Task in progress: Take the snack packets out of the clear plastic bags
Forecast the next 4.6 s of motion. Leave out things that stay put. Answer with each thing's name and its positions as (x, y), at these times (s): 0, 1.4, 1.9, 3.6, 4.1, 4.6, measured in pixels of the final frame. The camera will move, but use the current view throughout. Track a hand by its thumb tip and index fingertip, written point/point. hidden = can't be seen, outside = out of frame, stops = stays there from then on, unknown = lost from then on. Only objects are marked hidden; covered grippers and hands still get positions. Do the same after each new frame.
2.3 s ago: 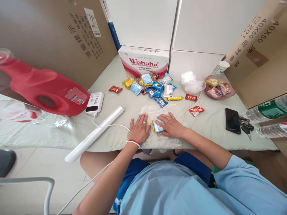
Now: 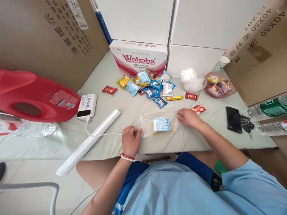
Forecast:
stacked light blue and yellow snack packets: (161, 125) (156, 126) (160, 124) (175, 125) (199, 102) (219, 83)
clear plastic bag: (155, 118) (149, 128) (165, 123) (176, 126) (200, 102) (219, 83)
left hand: (140, 129)/(139, 133) (140, 128)/(140, 129) (160, 131)/(163, 125) (171, 147)/(181, 141) (151, 139)/(154, 135) (150, 139)/(154, 134)
right hand: (178, 115)/(177, 116) (159, 138)/(153, 133) (169, 129)/(162, 127) (178, 129)/(176, 124) unknown

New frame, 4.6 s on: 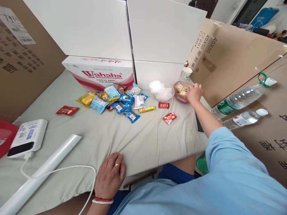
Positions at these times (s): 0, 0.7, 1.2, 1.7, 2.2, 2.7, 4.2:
clear plastic bag: hidden (165, 88) (157, 105) (142, 133) (127, 154) (129, 153) (109, 191)
left hand: (122, 162)/(125, 155) (122, 162)/(124, 156) (122, 163)/(124, 157) (125, 156)/(127, 146) (123, 159)/(122, 155) (124, 159)/(122, 156) (101, 201)/(103, 195)
right hand: (189, 88)/(187, 89) (170, 90)/(169, 89) unknown

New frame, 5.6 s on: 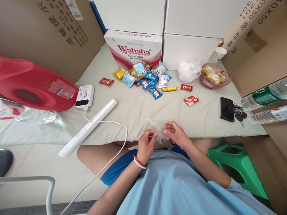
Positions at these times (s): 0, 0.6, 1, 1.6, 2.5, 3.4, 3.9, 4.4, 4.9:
clear plastic bag: (157, 131) (161, 121) (160, 125) (156, 125) (157, 134) (156, 125) (159, 134) (162, 130) (155, 119)
left hand: (157, 133)/(156, 135) (139, 125)/(144, 126) (155, 126)/(151, 126) (147, 128)/(144, 129) (141, 133)/(142, 131) (141, 121)/(139, 123) (149, 130)/(147, 126) (147, 124)/(146, 126) (138, 113)/(137, 119)
right hand: (162, 132)/(164, 124) (171, 127)/(172, 128) (173, 125)/(173, 125) (179, 119)/(180, 121) (166, 124)/(165, 124) (187, 112)/(188, 113) (149, 120)/(149, 119) (150, 123)/(149, 124) (166, 123)/(162, 124)

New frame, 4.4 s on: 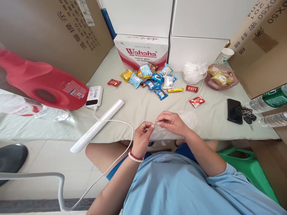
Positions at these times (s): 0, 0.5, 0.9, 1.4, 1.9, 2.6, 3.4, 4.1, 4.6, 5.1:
clear plastic bag: (168, 130) (161, 120) (167, 121) (185, 132) (173, 126) (160, 116) (166, 119) (163, 117) (162, 122) (162, 122)
dark blue cookie packet: (157, 78) (157, 78) (157, 78) (157, 78) (157, 78) (157, 78) (157, 78) (157, 78) (155, 77) (163, 83)
left hand: (154, 124)/(152, 126) (145, 113)/(144, 118) (144, 119)/(143, 121) (144, 126)/(147, 127) (170, 121)/(166, 123) (141, 105)/(138, 109) (149, 109)/(144, 116) (147, 113)/(148, 109) (148, 116)/(149, 107) (148, 116)/(149, 107)
right hand: (157, 123)/(156, 124) (172, 123)/(168, 124) (186, 127)/(181, 127) (177, 117)/(175, 118) (171, 120)/(172, 122) (175, 104)/(177, 106) (187, 110)/(188, 107) (149, 142)/(146, 134) (159, 84)/(158, 79) (164, 85)/(162, 80)

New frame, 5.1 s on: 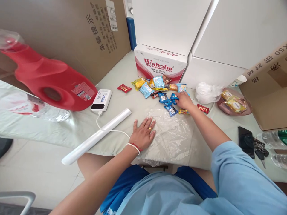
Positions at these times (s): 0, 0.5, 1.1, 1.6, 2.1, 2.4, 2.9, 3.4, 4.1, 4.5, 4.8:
clear plastic bag: (170, 137) (170, 137) (170, 137) (170, 137) (170, 137) (170, 137) (170, 137) (170, 137) (166, 137) (166, 126) (165, 124)
light blue snack packet: (146, 90) (144, 90) (168, 125) (166, 132) stops
light blue snack packet: (158, 82) (158, 82) (158, 82) (158, 82) (162, 109) (165, 130) (163, 131) (165, 130) (167, 130) stops
left hand: (155, 131)/(157, 121) (155, 131)/(157, 121) (155, 131)/(157, 122) (155, 131)/(157, 122) (155, 131)/(157, 121) (155, 130)/(157, 121) (155, 131)/(157, 121) (155, 130)/(156, 120) (140, 158)/(150, 151) (145, 137)/(144, 138) (141, 126)/(141, 125)
right hand: (175, 100)/(174, 94) (145, 97)/(145, 87) (172, 133)/(165, 120) (163, 87)/(163, 83) unknown

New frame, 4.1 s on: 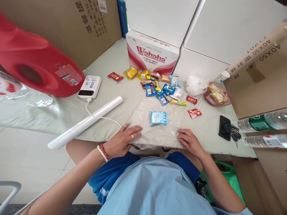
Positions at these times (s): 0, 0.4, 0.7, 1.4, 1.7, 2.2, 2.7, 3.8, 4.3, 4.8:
clear plastic bag: (157, 125) (157, 114) (156, 114) (158, 113) (155, 116) (150, 118) (160, 119) (170, 121) (169, 121) (159, 115)
light blue snack packet: (158, 121) (158, 121) (158, 121) (163, 121) (163, 122) (156, 120) (160, 119) (160, 120) (159, 119) (157, 116)
left hand: (132, 143)/(142, 137) (137, 122)/(136, 124) (133, 113)/(133, 113) (158, 119)/(161, 116) (159, 120)/(161, 117) (131, 109)/(134, 108) (158, 116)/(158, 115) (155, 125)/(164, 119) (156, 126)/(165, 119) (161, 126)/(166, 120)
right hand: (179, 140)/(176, 139) (181, 120)/(181, 121) (175, 111)/(175, 112) (157, 104)/(157, 104) (162, 113)/(159, 115) (161, 124)/(154, 123) (162, 125)/(155, 122) (182, 121)/(180, 122) (175, 113)/(178, 110) (167, 114)/(165, 114)

